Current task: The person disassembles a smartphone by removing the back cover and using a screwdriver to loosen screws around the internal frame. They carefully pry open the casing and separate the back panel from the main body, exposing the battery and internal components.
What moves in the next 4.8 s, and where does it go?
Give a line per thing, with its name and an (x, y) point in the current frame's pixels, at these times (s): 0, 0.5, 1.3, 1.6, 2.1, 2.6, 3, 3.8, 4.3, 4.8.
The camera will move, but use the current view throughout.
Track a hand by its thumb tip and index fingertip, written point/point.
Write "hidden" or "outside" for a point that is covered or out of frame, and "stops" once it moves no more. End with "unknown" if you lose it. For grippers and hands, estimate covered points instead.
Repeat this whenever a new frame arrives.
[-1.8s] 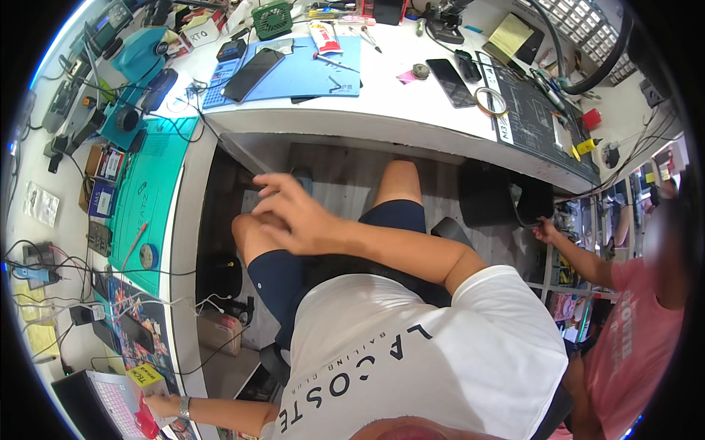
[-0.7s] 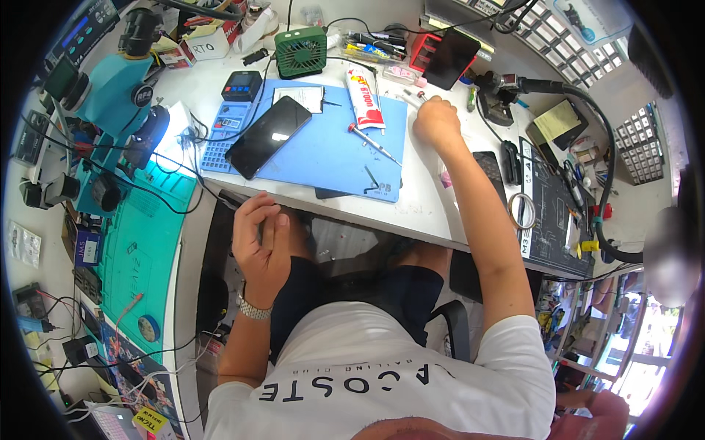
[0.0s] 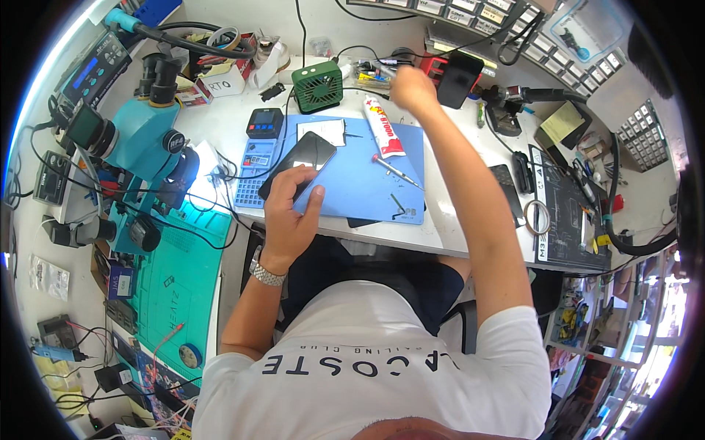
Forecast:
smartphone body: (298, 165) (302, 169) (308, 160) (307, 159) (290, 150) (290, 155) (288, 158) (284, 167) (313, 182) (323, 179)
blue phone back cover with black inside: hidden hidden hidden hidden (292, 149) (299, 155) (305, 159) (297, 168) (314, 179) (317, 178)
white and red glue tube: (382, 126) (378, 109) (460, 91) (443, 120) (447, 127) stops
roll of amber tape: (536, 217) (536, 217) (536, 217) (536, 217) (536, 217) (536, 217) (536, 217) (536, 217) (551, 209) (243, 40)
left hand: (319, 189)/(314, 176) (305, 197)/(299, 181) (315, 182)/(291, 141) (316, 181)/(291, 142) (269, 141)/(300, 126) (271, 153)/(301, 135) (266, 160)/(302, 134) (259, 152)/(302, 136) (274, 163)/(325, 155) (278, 163)/(328, 155)
right hand: (398, 87)/(399, 83) (370, 126)/(394, 110) (448, 91)/(481, 90) (452, 100)/(469, 99) (369, 157)/(368, 154) (297, 217)/(333, 172) (299, 220)/(330, 174) (456, 198)/(462, 182) (547, 227)/(549, 225) (259, 54)/(270, 52)

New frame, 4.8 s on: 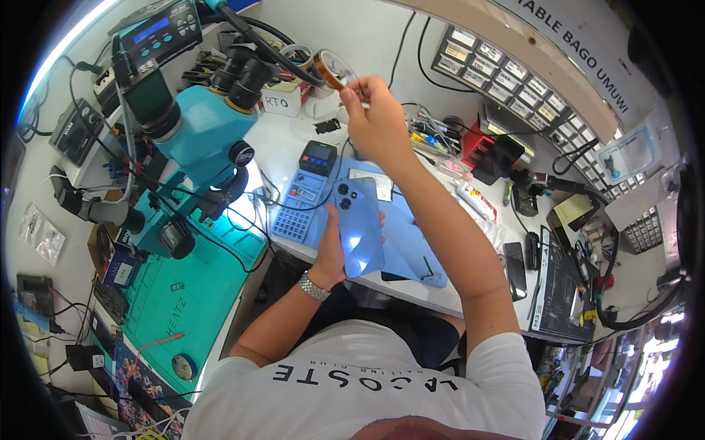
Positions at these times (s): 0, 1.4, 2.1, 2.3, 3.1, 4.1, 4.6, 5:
smartphone body: (359, 227) (354, 224) (399, 246) (401, 245) (380, 218) (383, 220) (392, 224) (381, 224)
blue phone back cover with black inside: (359, 227) (354, 224) (401, 245) (402, 244) (384, 213) (413, 216) (428, 217) (399, 212)
roll of amber tape: (332, 70) (337, 84) stops
left hand: (326, 203)/(373, 206) (318, 208)/(370, 203) (383, 269)/(377, 212) (387, 267)/(378, 210) (386, 236)/(368, 193) (394, 237)/(368, 189) (406, 250)/(377, 197) (398, 245)/(357, 194)
right hand: (344, 92)/(352, 92) (340, 123)/(353, 106) (399, 280)/(420, 233) (404, 281)/(421, 231) (388, 267)/(408, 218) (403, 260)/(433, 218) (415, 251)/(456, 226) (407, 249)/(425, 226)

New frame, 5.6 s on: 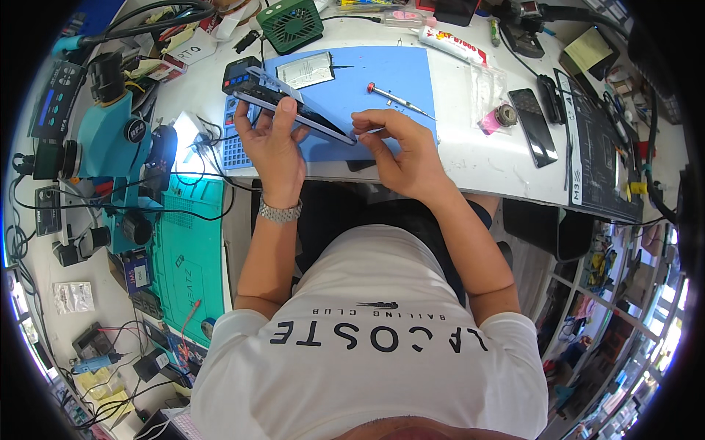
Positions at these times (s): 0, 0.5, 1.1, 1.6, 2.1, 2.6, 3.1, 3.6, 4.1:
smartphone body: (295, 114) (302, 112) (302, 103) (302, 107) (300, 103) (301, 103) (291, 87) (301, 28) (319, 44)
blue phone back cover with black inside: (297, 100) (314, 101) (300, 97) (299, 102) (298, 97) (291, 101) (285, 83) (290, 15) (364, 0)
left hand: (284, 100)/(255, 93) (296, 98)/(265, 88) (324, 106)/(282, 80) (319, 106)/(286, 75) (314, 100)/(289, 75) (317, 97)/(281, 81) (293, 72)/(263, 72) (312, 25)/(281, 2) (311, 38)/(315, 21)
right hand: (371, 135)/(357, 118) (364, 151)/(352, 143) (351, 151)/(350, 134) (356, 142)/(346, 122) (347, 138)/(333, 130) (362, 153)/(352, 140) (375, 124)/(363, 110) (381, 49)/(380, 42) (392, 39)/(379, 40)

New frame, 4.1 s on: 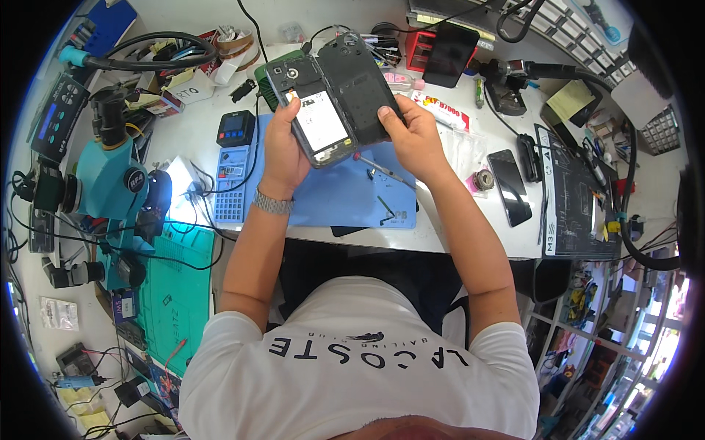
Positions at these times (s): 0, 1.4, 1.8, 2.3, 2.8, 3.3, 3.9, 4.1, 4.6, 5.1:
smartphone body: (312, 110) (282, 102) (278, 108) (290, 173) (327, 190) stops
blue phone back cover with black inside: (358, 88) (420, 68) (382, 107) (363, 104) stops
silver screwdriver with red cap: (382, 169) (382, 169) (382, 169) (372, 148) (386, 117) (364, 131) (343, 139) (339, 138) (338, 137) (351, 133)
left hand: (304, 104)/(310, 84) (289, 101)/(279, 73) (278, 102)/(275, 72) (253, 161)/(295, 137) (297, 168)/(344, 164) (298, 167)/(345, 164) (299, 165)/(344, 163) (302, 166)/(346, 165) (303, 166)/(345, 163) (298, 166)/(341, 161)
right hand: (381, 109)/(368, 107) (409, 92)/(406, 91) (403, 113)/(411, 101) (369, 147)/(376, 146) (380, 118)/(414, 79) (354, 142)/(374, 99) (341, 147)/(342, 120) (346, 147)/(347, 119) (350, 142)/(347, 104) (347, 148)/(360, 100)

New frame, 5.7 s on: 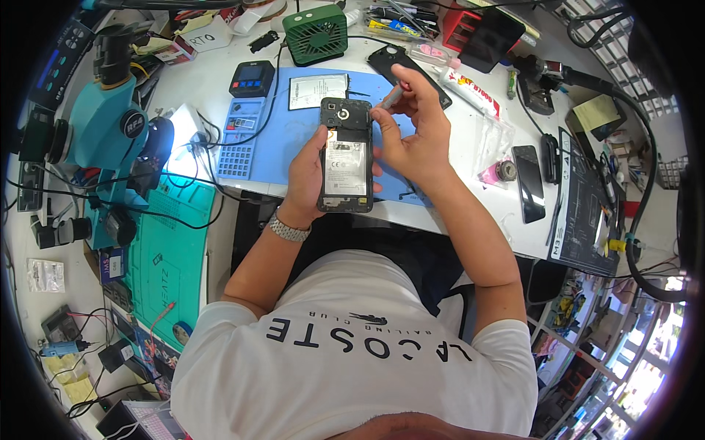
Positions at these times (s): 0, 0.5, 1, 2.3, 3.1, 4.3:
silver screwdriver with red cap: (390, 100) (390, 102) (393, 106) (394, 105) (399, 104) (407, 103)
left hand: (319, 126)/(366, 129) (320, 126)/(367, 127) (324, 128)/(365, 129) (340, 144)/(359, 128) (341, 142)/(361, 127) (340, 141)/(350, 120)
right hand: (381, 111)/(394, 70) (380, 111)/(391, 75) (388, 108)/(390, 80) (386, 112)/(388, 78) (388, 112)/(405, 70) (396, 106)/(423, 70)

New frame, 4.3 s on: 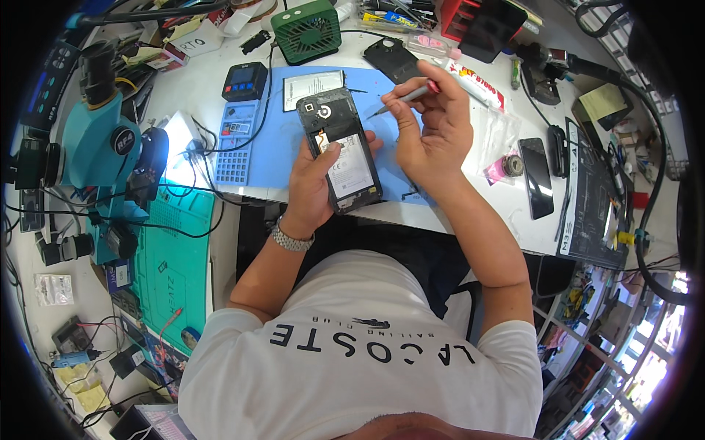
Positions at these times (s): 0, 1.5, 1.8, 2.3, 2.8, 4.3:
smartphone body: (339, 151) (350, 162) (346, 161) (345, 161) (356, 165) (355, 162)
silver screwdriver with red cap: (405, 99) (411, 101) (417, 98) (422, 98) (417, 102) (394, 115)
left hand: (337, 142)/(347, 119) (347, 157)/(359, 132) (345, 157)/(356, 129) (345, 159)/(356, 131) (354, 165)/(365, 138) (353, 154)/(363, 133)
right hand: (393, 103)/(419, 63) (399, 102)/(417, 73) (404, 100)/(427, 70) (408, 99)/(434, 70) (399, 107)/(423, 75) (381, 118)/(391, 88)

